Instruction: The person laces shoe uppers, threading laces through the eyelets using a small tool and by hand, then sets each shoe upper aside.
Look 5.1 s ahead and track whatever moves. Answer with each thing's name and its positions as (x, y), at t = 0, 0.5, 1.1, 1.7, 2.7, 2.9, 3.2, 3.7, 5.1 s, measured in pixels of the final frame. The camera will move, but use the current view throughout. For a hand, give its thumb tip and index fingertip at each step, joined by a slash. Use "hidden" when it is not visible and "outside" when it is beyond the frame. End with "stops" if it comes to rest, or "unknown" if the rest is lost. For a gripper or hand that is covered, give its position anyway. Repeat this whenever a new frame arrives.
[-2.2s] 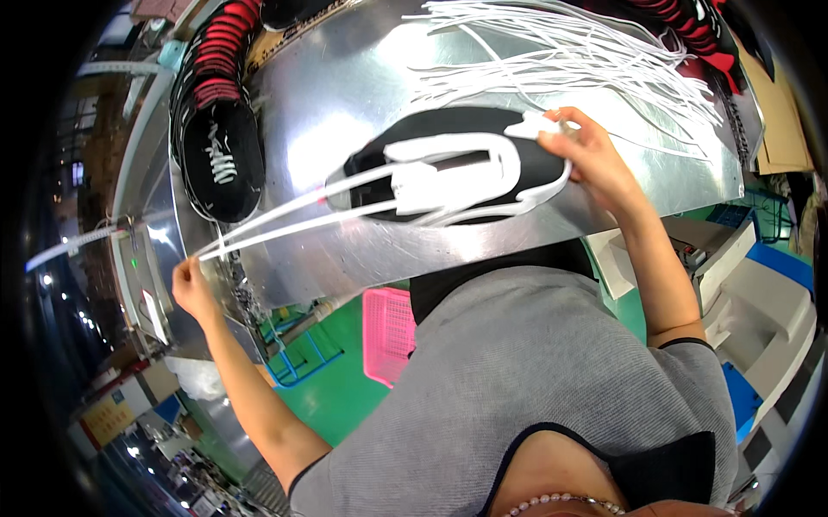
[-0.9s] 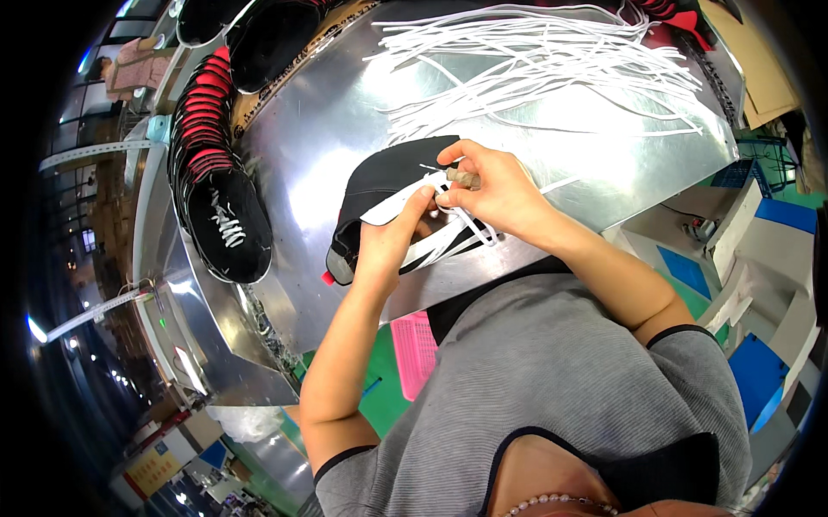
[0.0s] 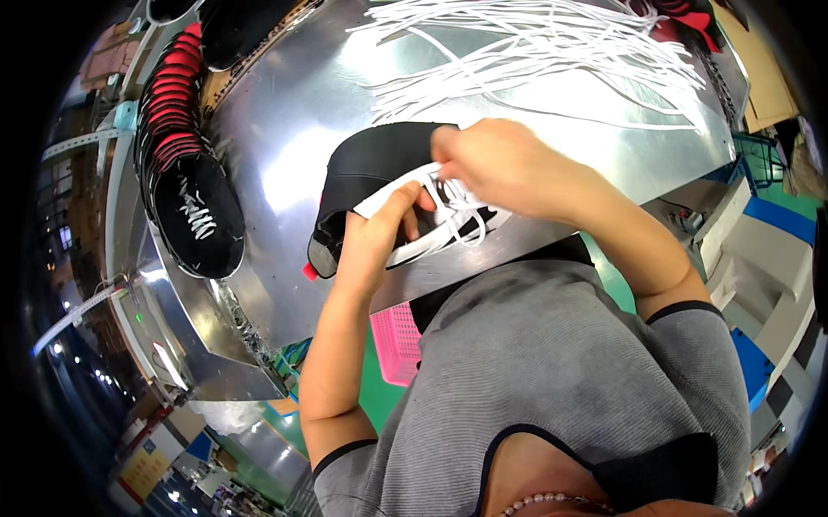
black and white shoe upper: (392, 194) (394, 195) (399, 195) (411, 184) (420, 197) (400, 212) (398, 208) (405, 202) (384, 185)
white shoelace: (455, 213) (450, 213) (425, 183) (438, 182) (452, 187) (434, 212) (439, 217) (438, 222) (406, 176)
small lacing awl: (437, 152) (421, 134) (443, 115) (460, 209) (503, 60) (432, 165) (436, 166) (434, 194) (519, 249)
left hand: (412, 187)/(425, 207) (416, 197)/(415, 191) (419, 232)/(408, 234) (428, 216)/(404, 203) (441, 238)/(426, 234) (449, 236)/(392, 195) (418, 201)/(379, 187) (414, 216)/(387, 191) (404, 204)/(390, 203)
right hand: (448, 171)/(451, 159) (419, 140)/(419, 125) (437, 124)/(435, 110) (457, 214)/(462, 195) (431, 163)/(414, 143) (412, 190)/(410, 183) (420, 183)/(417, 172) (445, 203)/(433, 178) (506, 284)/(500, 274)

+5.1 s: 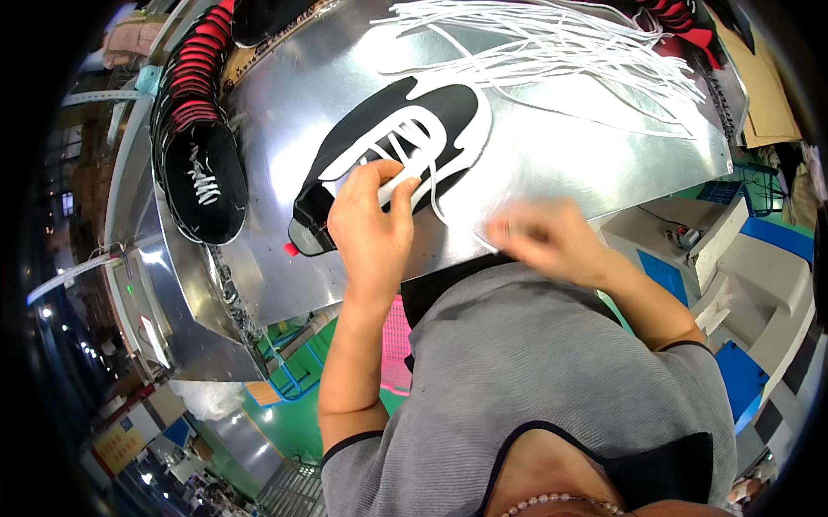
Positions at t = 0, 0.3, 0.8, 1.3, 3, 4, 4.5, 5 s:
black and white shoe upper: (392, 158) (404, 154) (401, 161) (411, 158) (421, 178) (407, 175) (411, 185) (414, 185)
white shoelace: (414, 153) (446, 154) (436, 144) (440, 139) (452, 157) (443, 183) (435, 211) (445, 186)
small lacing awl: (515, 233) (490, 178) (474, 129) (492, 145) hidden (455, 153) (462, 145) (470, 138)
left hand: (409, 178)/(396, 175) (431, 186)/(425, 174) (433, 175)/(421, 164) (440, 176)/(418, 171) (446, 215)/(433, 191) (426, 174)/(398, 153) (414, 183)/(405, 159) (422, 178)/(385, 143)
right hand: (500, 266)/(495, 255) (460, 193)/(468, 199) (448, 139)/(449, 131) (473, 150)/(481, 135) outside (454, 157)/(458, 151) (430, 183)/(424, 164) (448, 145)/(448, 136)

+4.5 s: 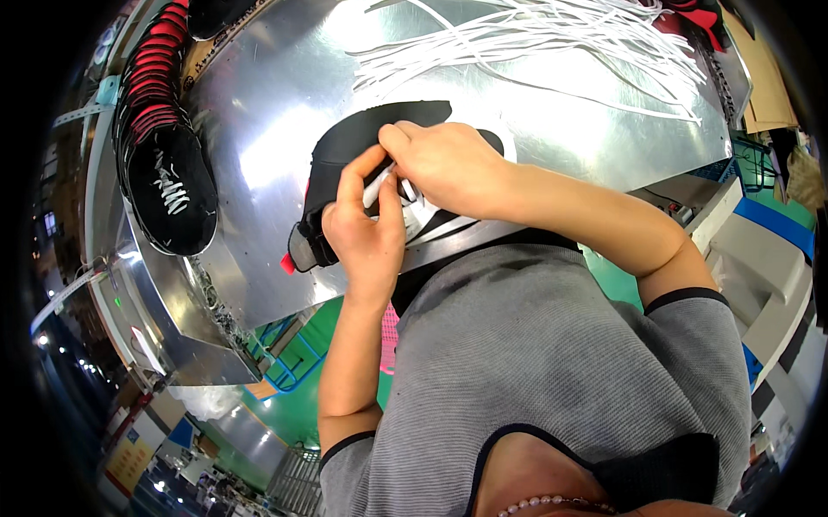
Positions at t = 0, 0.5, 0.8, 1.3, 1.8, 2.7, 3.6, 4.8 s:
black and white shoe upper: (388, 178) (392, 177) (389, 169) (397, 155) (398, 162) (398, 148) (405, 166) (177, 192)
white shoelace: (417, 204) (425, 176) (410, 182) (411, 176) (423, 159) (419, 129) (439, 158) (184, 203)
small lacing awl: (444, 131) (452, 121) (439, 176) (462, 278) (481, 201) (469, 176) (480, 105) hidden
left hand: (391, 175)/(380, 149) (400, 168)/(357, 133) (408, 187)/(378, 145) (374, 136)/(370, 124) (393, 214)/(353, 162) (416, 175)/(397, 165) (431, 213)/(419, 192) (198, 128)/(181, 139)
right hand: (410, 173)/(402, 152) (428, 132)/(427, 120) (431, 171)/(407, 159) (439, 281)/(431, 276) (456, 211)/(447, 198) (452, 177)/(461, 168) (469, 114)/(469, 97) (487, 85)/(482, 80)

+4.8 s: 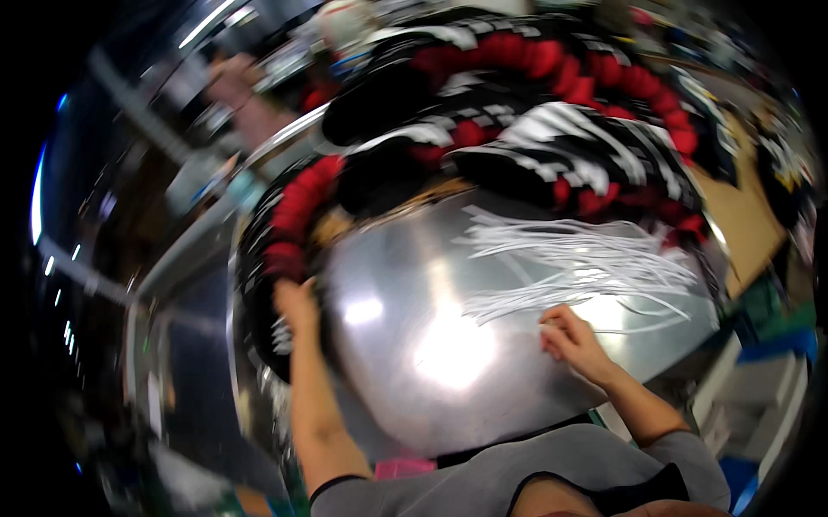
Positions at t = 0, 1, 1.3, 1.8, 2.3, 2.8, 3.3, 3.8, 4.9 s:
nested stack of black, white and red shoe uppers: (576, 162) (609, 169) (565, 186) (527, 217) (573, 192) (589, 153) (415, 239) (408, 251) (408, 251)
bundle of white shoelaces: (582, 262) (582, 262) (582, 262) (582, 262) (582, 262) (582, 262) (582, 262) (572, 266) (589, 288)
left hand: (309, 281)/(291, 281) (614, 165)/(606, 158) (550, 201)/(540, 182) (462, 226)/(484, 224) (494, 177)/(512, 180) (598, 156)/(602, 158) (372, 276)/(380, 258) (429, 329)/(415, 311) (504, 312)/(511, 288)
right hand: (545, 329)/(542, 324) (678, 173)/(680, 178) (638, 157)/(641, 141) (645, 140)/(647, 142) (651, 140)/(651, 155) (666, 125)/(645, 130) (467, 167)/(466, 158) (583, 226)/(581, 216) (594, 344)/(594, 325)

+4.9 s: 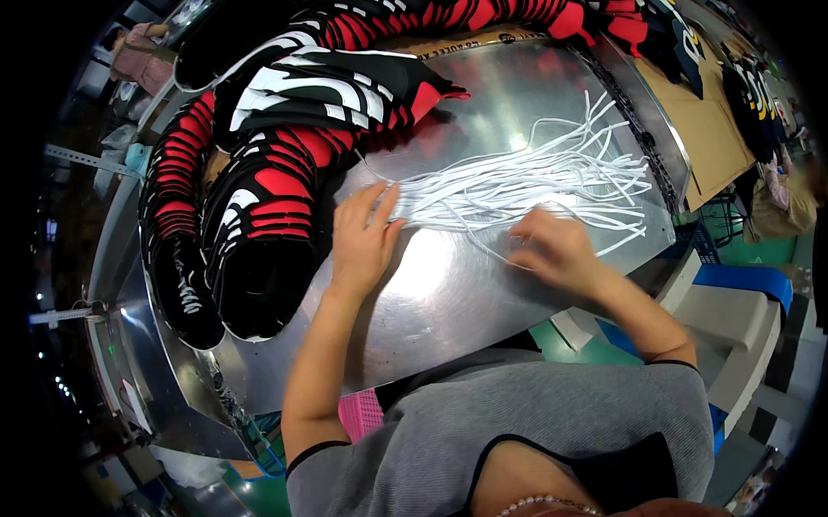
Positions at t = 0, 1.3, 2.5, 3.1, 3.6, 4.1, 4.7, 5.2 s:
small lacing awl: hidden (631, 266) (412, 317) (407, 334) (400, 315) (432, 264) (421, 246) (455, 284)
black and white shoe upper: hidden (345, 347) (352, 331) (350, 347) (348, 359) (344, 314) (335, 305) (346, 300)
white shoelace: hidden (562, 313) (388, 338) (394, 356) (404, 341) (398, 335) (408, 326) (370, 318)
left hand: (402, 222)/(404, 194) (264, 379)/(283, 337) (358, 323)/(385, 310) (370, 337)/(370, 321) (384, 340)/(377, 323) (359, 312)/(372, 302) (357, 318)/(352, 298) (355, 335)/(348, 324)
right hand: (516, 256)/(515, 234) (592, 269)/(571, 248) (390, 329)/(391, 330) (397, 343)/(398, 328) (398, 323)/(401, 309) (412, 287)/(410, 249) (388, 274)/(397, 247) (393, 333)/(397, 328)

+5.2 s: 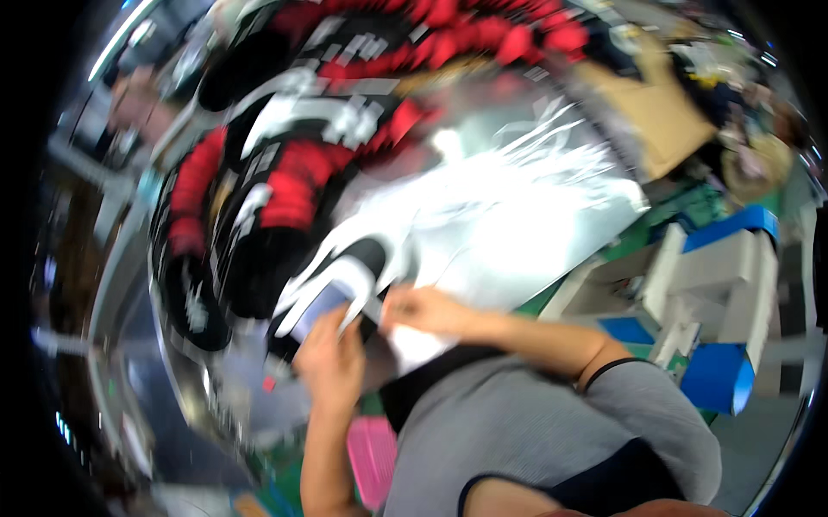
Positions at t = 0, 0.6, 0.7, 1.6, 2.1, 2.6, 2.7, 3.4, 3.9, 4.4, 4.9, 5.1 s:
small lacing awl: (435, 268) (481, 302) (436, 282) (389, 271) (418, 315) (425, 294) (427, 290) (437, 260) (439, 257) (441, 261) (459, 241) (453, 249)
black and white shoe upper: (339, 291) (356, 313) (357, 317) (357, 318) (360, 317) (379, 317) (371, 316) (357, 314) (364, 314) (362, 314) (378, 311) (372, 300)
white shoelace: (362, 310) (445, 320) (432, 322) (385, 299) (384, 297) (402, 288) (395, 283) (421, 337) (416, 334) (412, 332) (286, 370) (365, 356)
left hand: (349, 324)/(342, 313) (371, 327)/(362, 314) (378, 332)/(370, 322) (388, 316)/(380, 312) (387, 312)/(375, 320) (409, 321)/(408, 310) (407, 318)/(409, 304) (389, 322)/(395, 328) (360, 305)/(361, 301) (349, 311)/(347, 309) (205, 424)/(201, 424) (322, 372)/(318, 368)
right hand: (385, 325)/(390, 324) (459, 319)/(451, 312) (416, 301)/(410, 293) (372, 286)/(369, 277) (415, 317)/(418, 311) (419, 309)/(418, 297) (415, 305)/(415, 293) (410, 291)/(416, 254) (412, 273)/(421, 258) (411, 280)/(422, 262) (430, 253)/(439, 238) (431, 262)/(446, 241)

